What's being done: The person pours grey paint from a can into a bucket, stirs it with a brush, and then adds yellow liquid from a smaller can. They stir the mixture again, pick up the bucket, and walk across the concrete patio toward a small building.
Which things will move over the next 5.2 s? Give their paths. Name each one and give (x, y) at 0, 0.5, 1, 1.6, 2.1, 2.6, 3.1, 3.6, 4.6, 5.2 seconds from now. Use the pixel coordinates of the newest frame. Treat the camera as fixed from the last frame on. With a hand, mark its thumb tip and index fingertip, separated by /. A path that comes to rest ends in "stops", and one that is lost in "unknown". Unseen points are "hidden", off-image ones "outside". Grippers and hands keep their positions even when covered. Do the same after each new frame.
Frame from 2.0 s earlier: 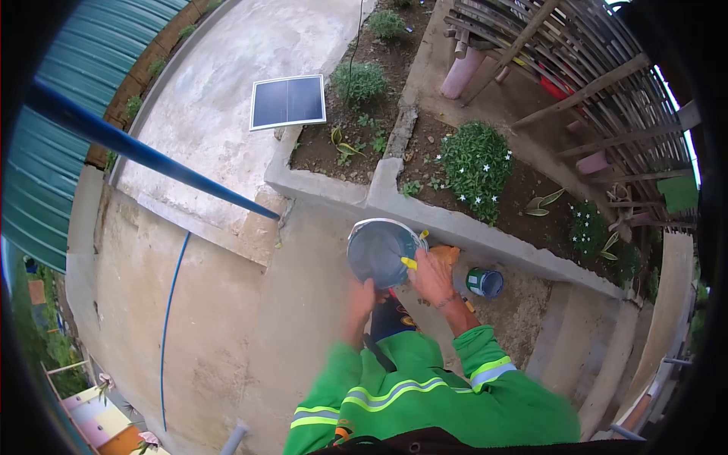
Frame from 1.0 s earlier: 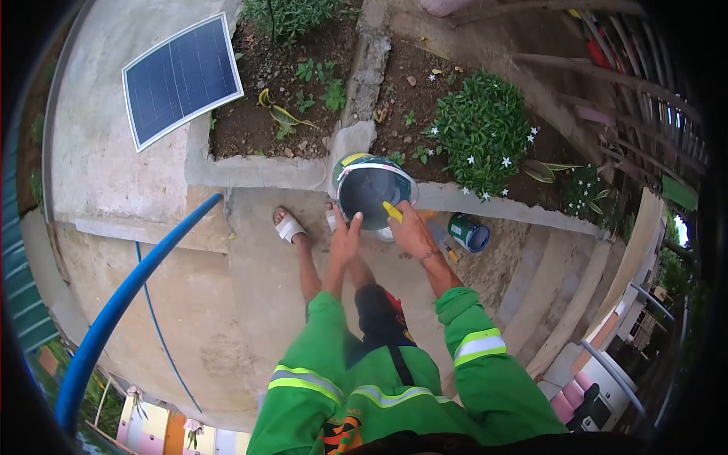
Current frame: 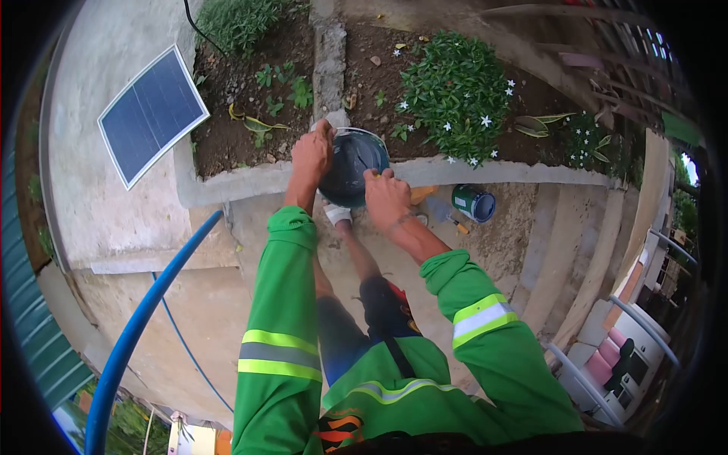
yellow-handled paint roller: (371, 172) (359, 177) (369, 187) (375, 173) (367, 188) (363, 176) (372, 192) (367, 181) (376, 182) (365, 192)
left hand: (334, 130)/(327, 132) (306, 176)/(308, 178) (302, 194)/(307, 194) stops
right hand: (374, 189)/(375, 175) (371, 186)/(366, 178) (370, 192)/(374, 187) (378, 189)/(375, 175) (371, 196)/(377, 194) (366, 192)/(367, 186) (372, 200)/(379, 191) (366, 192)/(378, 181) (377, 196)/(384, 185) (366, 204)/(376, 193)

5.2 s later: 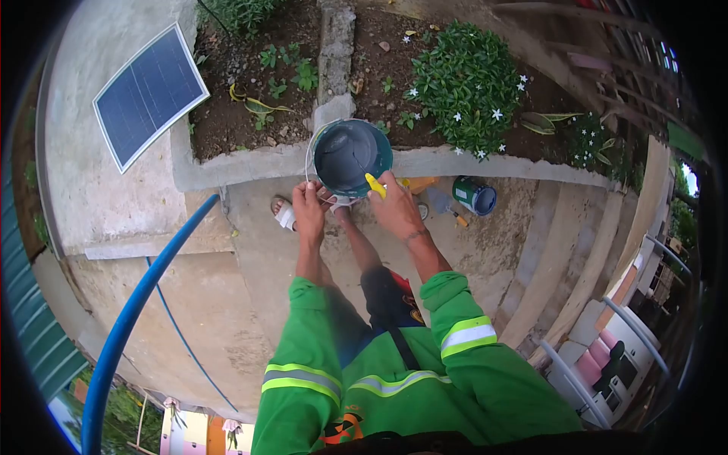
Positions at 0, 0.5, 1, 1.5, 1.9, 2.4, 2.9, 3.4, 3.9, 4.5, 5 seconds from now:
yellow-handled paint roller: (371, 180) (372, 166) (380, 169) (385, 170) (381, 174) (389, 179) (389, 171) (369, 168) (374, 160) (376, 157) (371, 155)
right hand: (373, 192)/(383, 181) (386, 187)/(380, 172) (383, 172)/(392, 171) (426, 139)/(397, 151) (398, 165)/(400, 158) (395, 192)/(396, 187) (394, 181)/(398, 173) (374, 179)/(375, 173) (376, 167)/(387, 152) (384, 170)/(384, 157) (383, 170)/(377, 161)

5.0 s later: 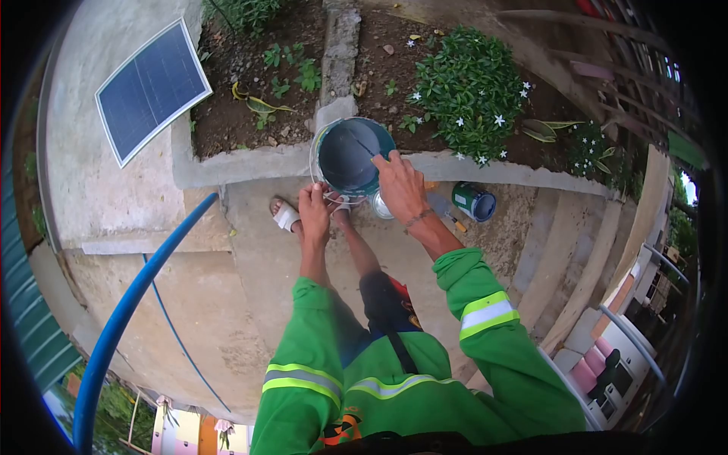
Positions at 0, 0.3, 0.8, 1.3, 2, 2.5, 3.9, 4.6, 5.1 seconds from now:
bucket of grey paint: (355, 157) (354, 159) (359, 160) (346, 220) (275, 410) outside outside outside outside
yellow-handled paint roller: (373, 157) (375, 176) (378, 176) (377, 224) (300, 390) (303, 454) outside outside outside
left hand: (315, 183)/(319, 184) (314, 185)/(317, 186) (333, 175)/(339, 167) (339, 228)/(353, 232) (276, 413)/(283, 411) outside outside outside outside
right hand: (384, 173)/(379, 163) (390, 188)/(384, 179) (389, 187)/(386, 179) (387, 248)/(381, 237) (311, 397)/(306, 381) (308, 453)/(301, 452) outside outside outside

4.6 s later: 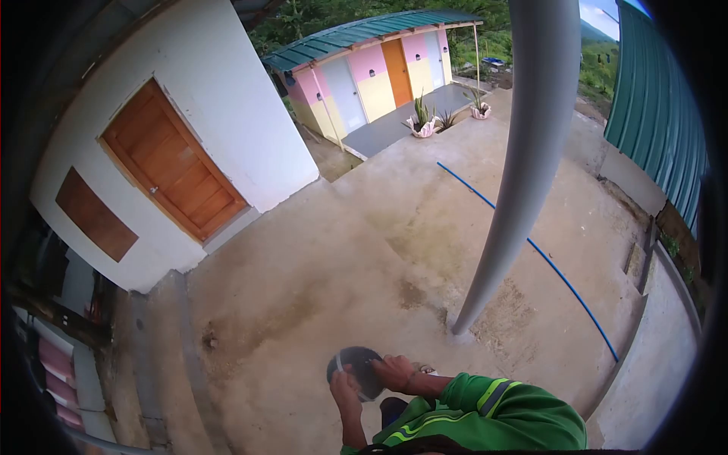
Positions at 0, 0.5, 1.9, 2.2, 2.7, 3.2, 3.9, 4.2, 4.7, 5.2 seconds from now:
bucket of grey paint: (356, 373) (336, 246) (351, 143) (358, 133) (367, 105) (364, 96) (358, 90) stops
yellow-handled paint roller: (374, 363) (356, 247) (360, 139) (367, 132) (374, 105) (366, 95) (363, 92) (361, 89) (363, 86) (367, 90)
left hand: (343, 371)/(350, 367) (329, 241)/(335, 240) (341, 137)/(345, 139) (355, 131)/(357, 132) (364, 104)/(366, 104) (363, 94)/(366, 95) (356, 89)/(359, 89) stops
right hand: (379, 374)/(380, 368) (362, 239)/(370, 238) (454, 208)/(459, 215) (406, 141)/(408, 146) (374, 106)/(375, 105) (368, 95)/(368, 95) (364, 91)/(365, 93) (363, 89)/(363, 90) (364, 86)/(365, 87) (368, 89)/(369, 91)

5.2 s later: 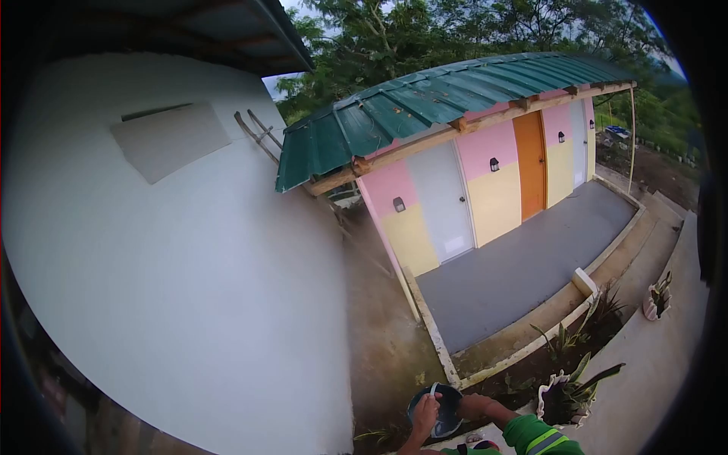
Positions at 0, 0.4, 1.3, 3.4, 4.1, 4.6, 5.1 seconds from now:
right hand: (459, 416)/(463, 413) (452, 402)/(455, 397) (455, 409)/(457, 408) (446, 412)/(449, 410) (446, 420)/(446, 413) (458, 421)/(461, 416) (458, 416)/(462, 414)

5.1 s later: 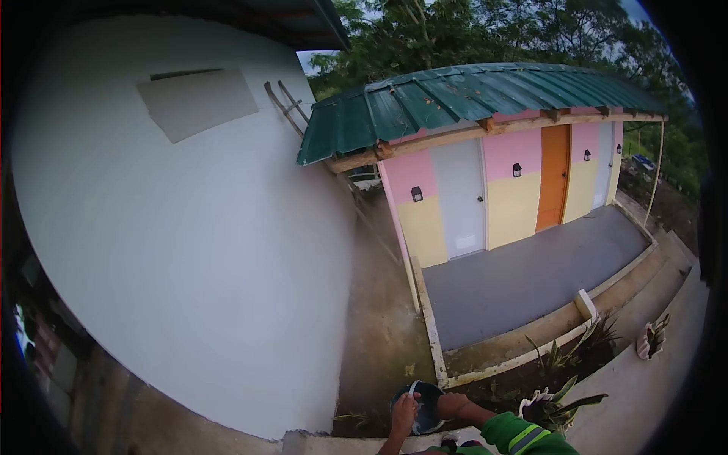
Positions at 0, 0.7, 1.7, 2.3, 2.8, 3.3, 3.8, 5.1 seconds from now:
bucket of grey paint: (420, 407) (416, 404) (423, 400) (425, 401) (421, 400) (390, 408) (298, 426) (243, 424)
yellow-handled paint roller: hidden hidden (440, 396) (442, 397) (438, 402) (414, 412) (331, 426) (271, 425)
left hand: (410, 395)/(419, 397) (409, 393)/(417, 394) (417, 391)/(425, 394) (420, 391)/(429, 394) (414, 390)/(424, 392) (385, 400)/(394, 401) (305, 421)/(313, 422) (247, 422)/(253, 423)
right hand: (438, 411)/(442, 409) (434, 413)/(437, 410) (444, 401)/(445, 394) (445, 402)/(449, 395) (441, 404)/(446, 404) (411, 417)/(418, 410) (337, 433)/(331, 422) (269, 427)/(274, 423)

